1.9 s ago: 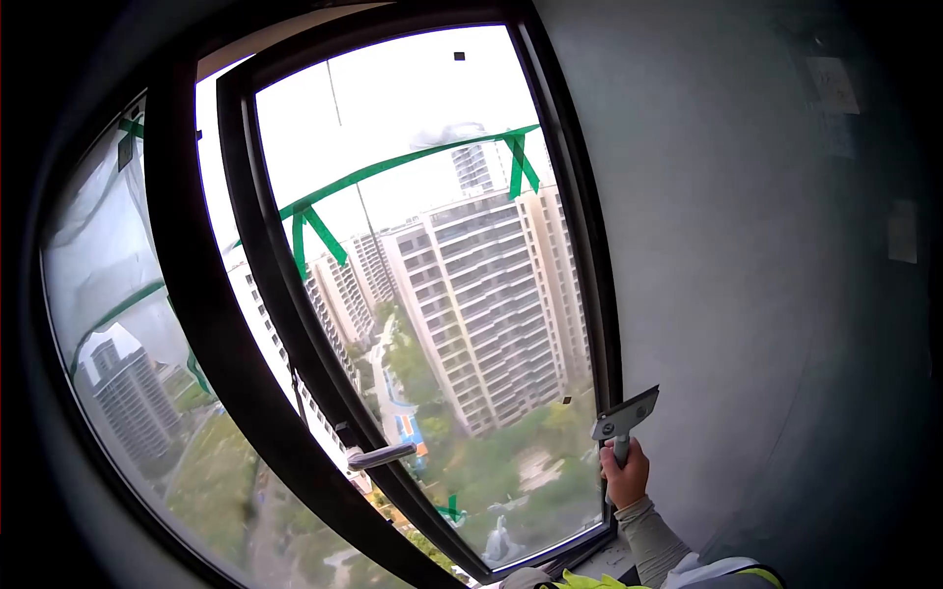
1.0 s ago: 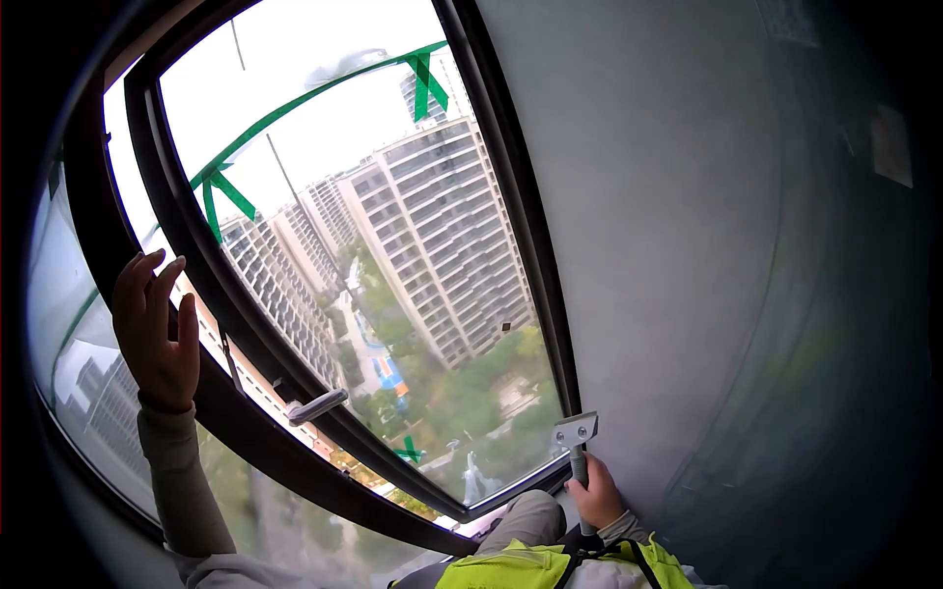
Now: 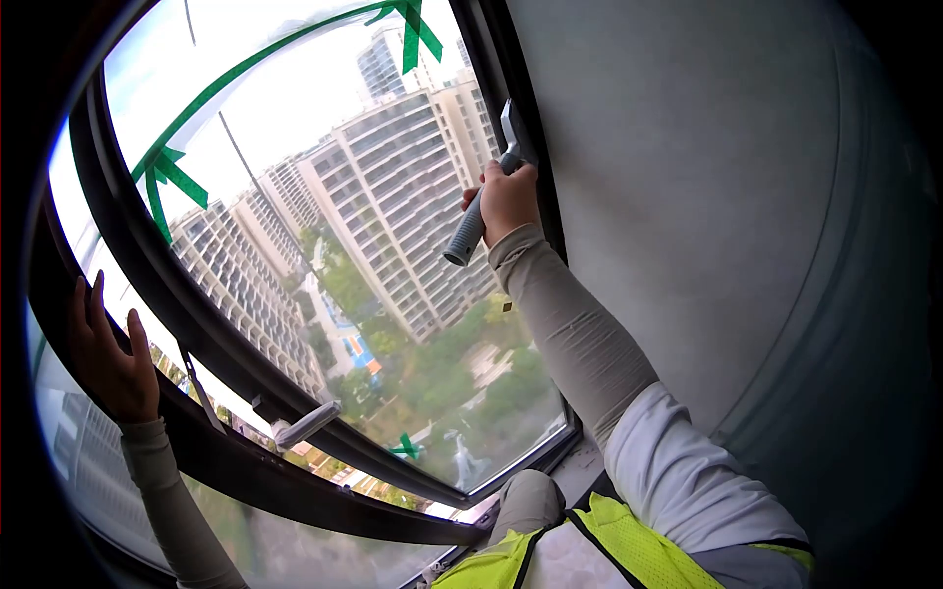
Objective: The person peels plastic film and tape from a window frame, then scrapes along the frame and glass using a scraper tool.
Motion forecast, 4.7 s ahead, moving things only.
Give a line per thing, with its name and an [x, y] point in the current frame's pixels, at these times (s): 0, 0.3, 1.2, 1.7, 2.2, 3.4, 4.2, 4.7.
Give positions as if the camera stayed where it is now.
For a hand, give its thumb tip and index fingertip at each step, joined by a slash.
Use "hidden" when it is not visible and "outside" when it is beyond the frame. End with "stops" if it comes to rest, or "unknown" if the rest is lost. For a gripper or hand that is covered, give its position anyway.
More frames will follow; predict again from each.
gray-handled metal scraper: [492, 186] [487, 178] [507, 183] [582, 445] [639, 485] [628, 491] [585, 469] [589, 481]
left hand: [119, 307]/[98, 274] [120, 310]/[99, 275] [118, 310]/[97, 280] [271, 204]/[279, 167] [532, 117]/[531, 102] [507, 88]/[516, 86] [349, 382]/[332, 385] [344, 394]/[328, 420]
right hand: [491, 159]/[500, 165] [487, 154]/[497, 159] [510, 151]/[504, 163] [563, 446]/[567, 434] [621, 492]/[631, 479] [616, 498]/[628, 484] [573, 480]/[574, 464] [578, 499]/[575, 489]

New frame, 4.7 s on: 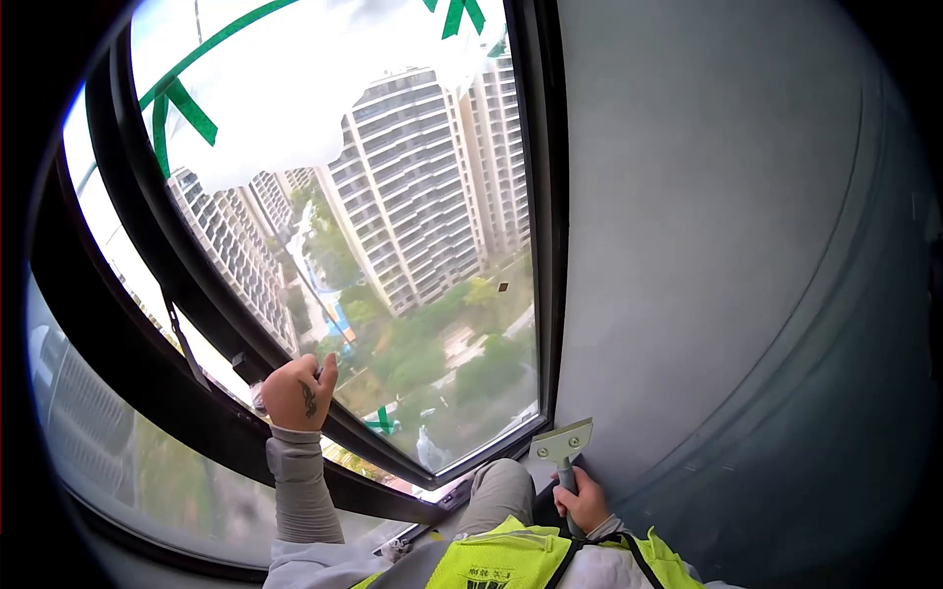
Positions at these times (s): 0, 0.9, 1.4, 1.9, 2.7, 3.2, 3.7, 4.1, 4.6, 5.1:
gray-handled metal scraper: [567, 473] [542, 209] [539, 137] [539, 138] [525, 126] [500, 106] [488, 97] [501, 95] [516, 98] [549, 280]
right hand: [556, 490]/[553, 479] [536, 227]/[555, 198] [526, 154]/[545, 137] [521, 146]/[542, 147] [509, 117]/[515, 128] [499, 81]/[497, 91] [489, 78]/[481, 85] [502, 73]/[501, 77] [509, 77]/[513, 83] [540, 269]/[532, 260]

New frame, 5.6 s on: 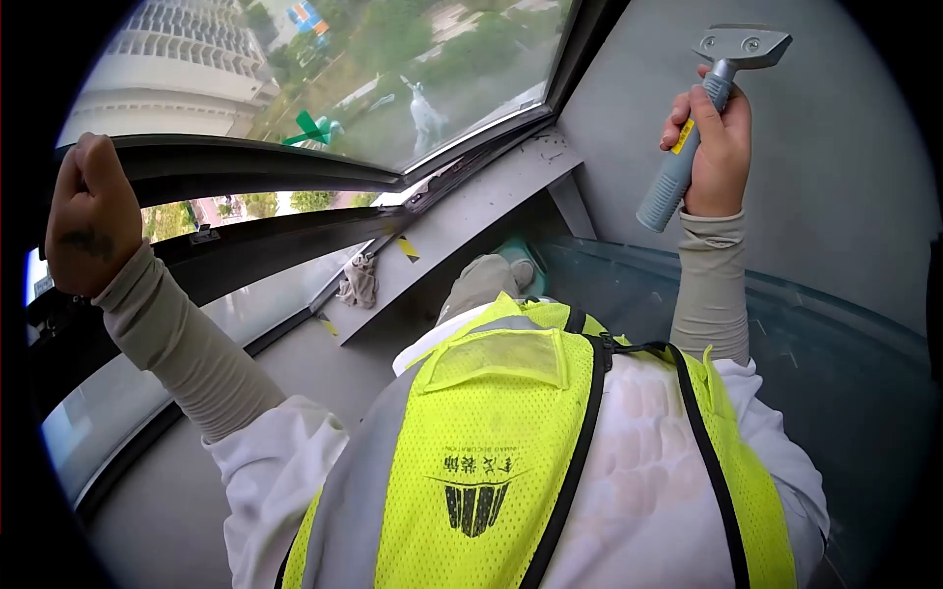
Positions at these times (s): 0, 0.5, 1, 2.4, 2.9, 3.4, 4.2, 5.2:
gray-handled metal scraper: [703, 115] [663, 195] [696, 99] hidden hidden hidden hidden hidden
left hand: [93, 142]/[103, 159] [111, 138]/[116, 161] [97, 153]/[98, 189] [96, 160]/[96, 202] [98, 159]/[97, 201] [100, 159]/[103, 181] [96, 161]/[99, 193] [98, 159]/[102, 181]
right hand: [697, 91]/[697, 77] [667, 163]/[661, 150] [752, 66]/[696, 47] unknown

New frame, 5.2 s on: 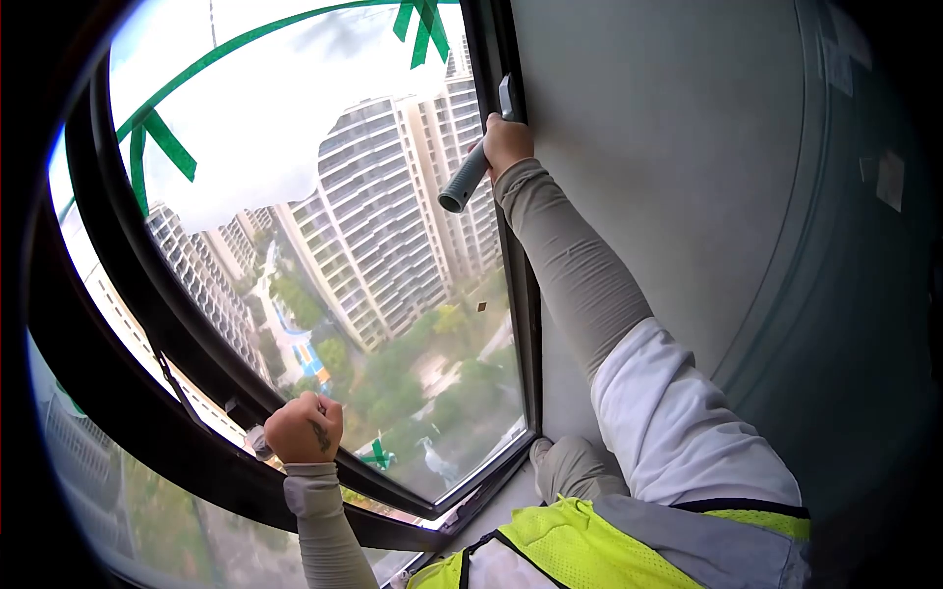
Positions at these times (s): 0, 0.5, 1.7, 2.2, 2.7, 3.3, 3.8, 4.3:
gray-handled metal scraper: [483, 150] [478, 140] [480, 131] [485, 132] [486, 137] [476, 122] [478, 120] [473, 105]
right hand: [490, 113]/[487, 127] [483, 109]/[472, 117] [481, 104]/[475, 108] [483, 107]/[489, 110] [492, 102]/[484, 121] [483, 99]/[483, 97] [486, 88]/[481, 101] [479, 73]/[480, 89]

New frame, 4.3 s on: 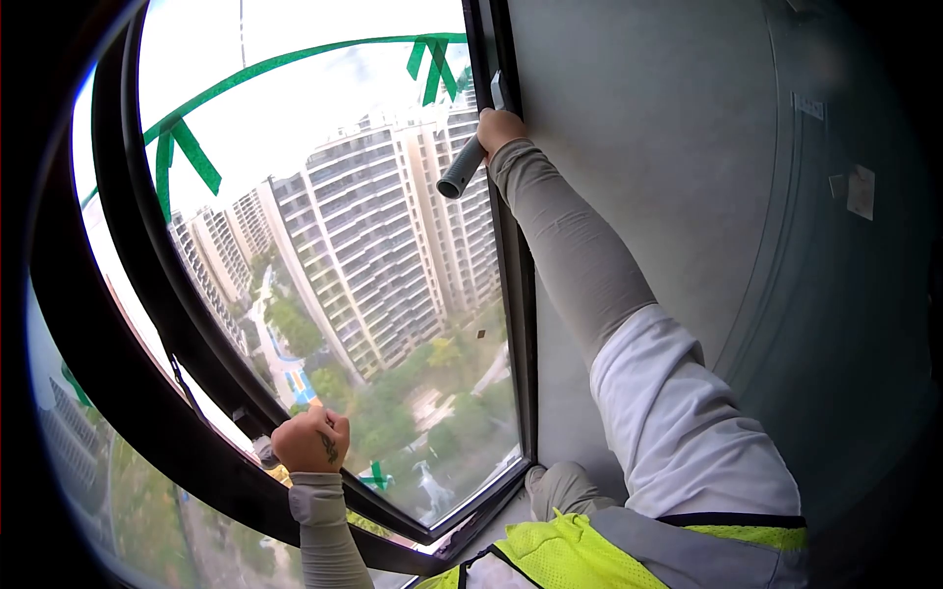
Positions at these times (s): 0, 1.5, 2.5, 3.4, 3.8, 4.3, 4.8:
gray-handled metal scraper: [477, 143] [467, 114] [476, 85] [458, 106] [472, 92] [475, 105] [472, 94]
right hand: [484, 113]/[484, 128] [472, 98]/[471, 105] [476, 74]/[474, 81] [468, 89]/[470, 96] [478, 73]/[473, 84] [478, 87]/[480, 94] [478, 75]/[480, 82]

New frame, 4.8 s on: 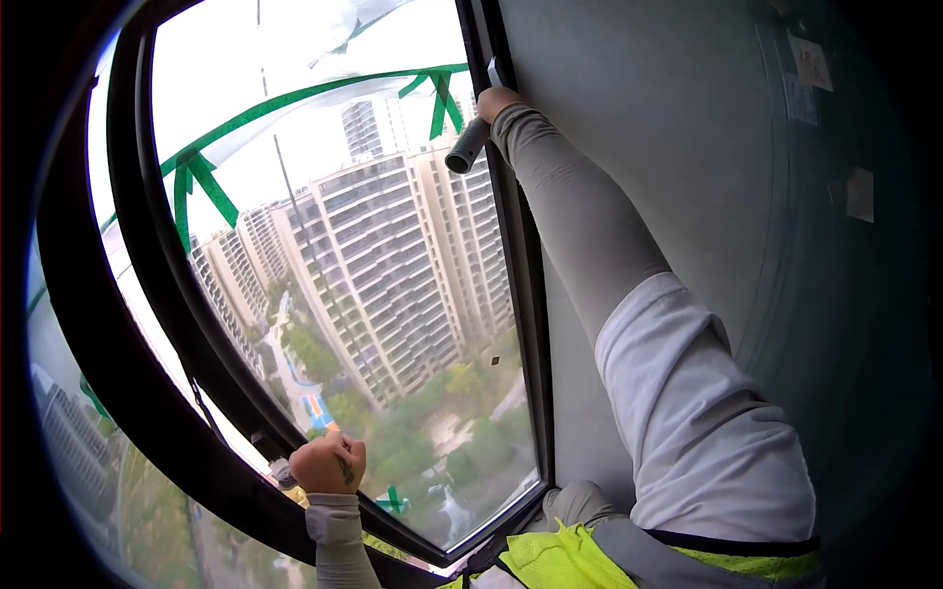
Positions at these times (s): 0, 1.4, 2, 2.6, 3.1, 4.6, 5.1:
gray-handled metal scraper: [477, 125] [476, 94] [479, 87] [477, 71] [471, 53] [462, 28] [468, 12]
right hand: [482, 106]/[484, 113] [478, 77]/[483, 82] [479, 68]/[483, 75] [479, 54]/[479, 64] [473, 38]/[474, 51] [467, 10]/[462, 22] outside/[463, 8]

